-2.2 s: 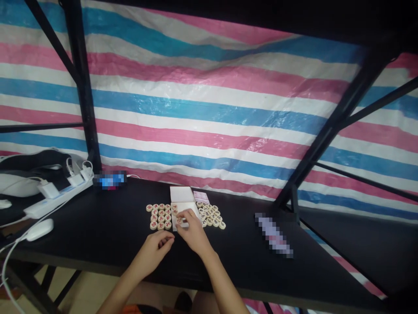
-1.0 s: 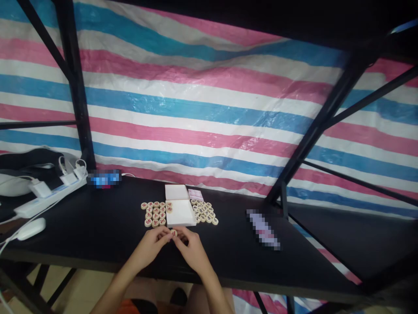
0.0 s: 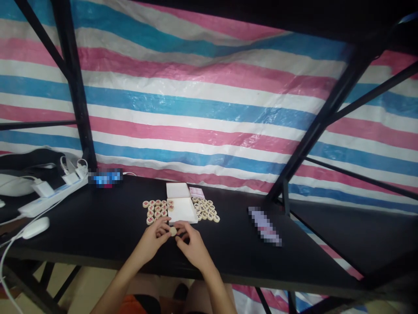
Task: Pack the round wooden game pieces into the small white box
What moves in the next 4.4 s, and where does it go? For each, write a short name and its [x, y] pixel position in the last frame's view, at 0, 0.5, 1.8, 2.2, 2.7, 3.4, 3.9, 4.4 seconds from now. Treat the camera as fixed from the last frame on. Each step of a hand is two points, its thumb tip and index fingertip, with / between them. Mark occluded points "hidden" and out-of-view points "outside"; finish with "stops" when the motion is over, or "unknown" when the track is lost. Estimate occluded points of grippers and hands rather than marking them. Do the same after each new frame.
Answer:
round wooden piece with red character: [173, 231] [174, 230] [144, 209] stops
round wooden piece with red character: [170, 207] [170, 207] [172, 206] [181, 230] [178, 235] stops
left hand: [173, 233]/[173, 224] [173, 233]/[173, 231] [143, 215]/[146, 212] [173, 234]/[177, 231] [175, 236]/[177, 236] stops
right hand: [177, 238]/[173, 228] [178, 235]/[174, 232] [174, 208]/[171, 205] [180, 238]/[177, 230] [179, 242]/[174, 229] [179, 233]/[176, 234] [181, 239]/[175, 232] [179, 238]/[177, 236]

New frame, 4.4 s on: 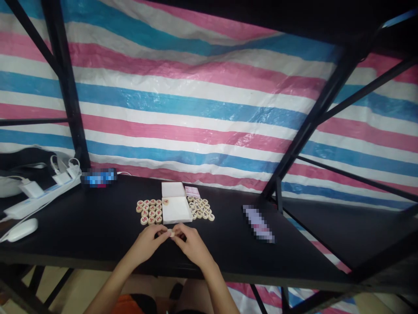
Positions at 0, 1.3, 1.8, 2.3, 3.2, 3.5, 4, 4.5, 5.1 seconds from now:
round wooden piece with red character: [171, 233] [151, 221] [137, 215] stops
round wooden piece with red character: [165, 201] [165, 201] [164, 202] [173, 201] [175, 234] [173, 235] [172, 237] [177, 240] [157, 230]
left hand: [170, 232]/[171, 236] [150, 225]/[151, 220] [138, 218]/[137, 214] [150, 227]/[154, 224] [171, 234]/[172, 239] [171, 234]/[172, 239] [171, 237]/[174, 236] [175, 239]/[176, 241] [157, 232]/[159, 230]
right hand: [173, 237]/[171, 235] [176, 232]/[174, 226] [169, 204]/[166, 201] [175, 204]/[173, 200] [178, 240]/[173, 231] [174, 241]/[171, 231] [174, 239]/[173, 238] [178, 242]/[176, 242] [173, 246]/[172, 235]

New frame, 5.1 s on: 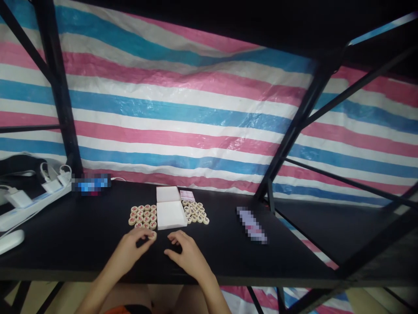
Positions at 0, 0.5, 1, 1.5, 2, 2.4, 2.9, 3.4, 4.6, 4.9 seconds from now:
round wooden piece with red character: [152, 235] [132, 226] stops
left hand: [152, 237]/[154, 236] [128, 235]/[132, 227] [126, 234]/[128, 224] [127, 235]/[129, 224] [126, 235]/[129, 225] [127, 235]/[129, 226] [127, 235]/[130, 227] [127, 236]/[131, 228] [123, 224]/[124, 218] [133, 200]/[135, 198]
right hand: [168, 251]/[167, 239] [172, 242]/[169, 241] [182, 233]/[178, 234] [180, 236]/[176, 239] [179, 237]/[175, 239] [180, 237]/[175, 240] [189, 223]/[184, 221] [190, 203]/[184, 204] [205, 201]/[200, 196] [202, 201]/[197, 196]

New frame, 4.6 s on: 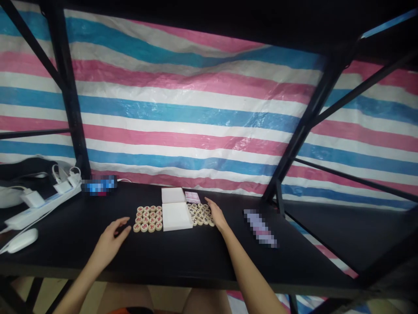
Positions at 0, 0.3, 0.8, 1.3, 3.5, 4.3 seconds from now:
folded white and red game board sheet: [193, 197] [193, 197] [193, 197] [193, 197] [212, 206] [174, 236]
left hand: [129, 225]/[130, 219] [138, 201]/[141, 200] [147, 202]/[148, 201] [149, 202]/[151, 201] [174, 241]/[177, 245] [173, 233]/[173, 240]
right hand: [210, 203]/[205, 198] [207, 203]/[202, 198] [208, 202]/[202, 198] [205, 204]/[199, 201] [215, 195]/[216, 197] [182, 234]/[185, 241]

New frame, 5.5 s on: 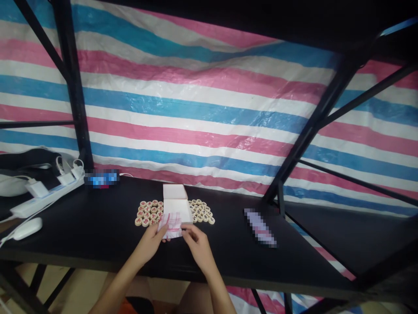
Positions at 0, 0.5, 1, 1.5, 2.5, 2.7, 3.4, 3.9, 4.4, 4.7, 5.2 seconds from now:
folded white and red game board sheet: [171, 226] [182, 232] [180, 241] [176, 233] [176, 230] [176, 230] [176, 227] [183, 229] [179, 233] [180, 230] [176, 228]
left hand: [170, 225]/[174, 232] [176, 239]/[183, 226] [174, 233]/[174, 222] [173, 230]/[166, 239] [171, 229]/[173, 224] [171, 227]/[168, 212] [174, 228]/[177, 229] [177, 243]/[185, 236] [174, 230]/[173, 231] [171, 231]/[170, 233] [166, 221]/[169, 227]
right hand: [181, 232]/[178, 229] [177, 240]/[176, 242] [179, 238]/[177, 246] [185, 228]/[189, 238] [184, 232]/[181, 230] [185, 231]/[182, 229] [186, 230]/[186, 231] [180, 234]/[176, 232] [184, 231]/[179, 228] [187, 230]/[184, 231] [185, 239]/[178, 230]

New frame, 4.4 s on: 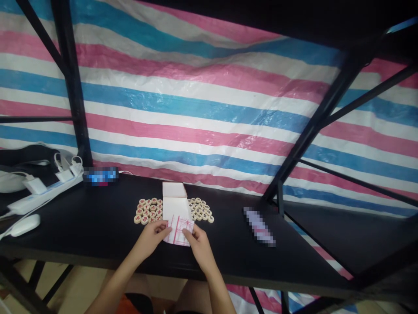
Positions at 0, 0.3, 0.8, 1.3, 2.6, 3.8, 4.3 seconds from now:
folded white and red game board sheet: [178, 231] [179, 228] [175, 226] [178, 227] [175, 212] stops
round wooden piece with dark character: [211, 219] [211, 219] [211, 219] [211, 219] [211, 219] [214, 221] [175, 230]
left hand: [173, 228]/[172, 229] [170, 229]/[169, 231] [165, 219]/[168, 225] [170, 229]/[170, 218] [169, 232]/[175, 222] [168, 229]/[173, 221] [173, 233]/[177, 235]
right hand: [183, 228]/[178, 225] [186, 228]/[183, 229] [184, 236]/[177, 227] [187, 226]/[190, 211] [177, 214]/[179, 220] [214, 221]/[214, 223] [176, 237]/[174, 231]

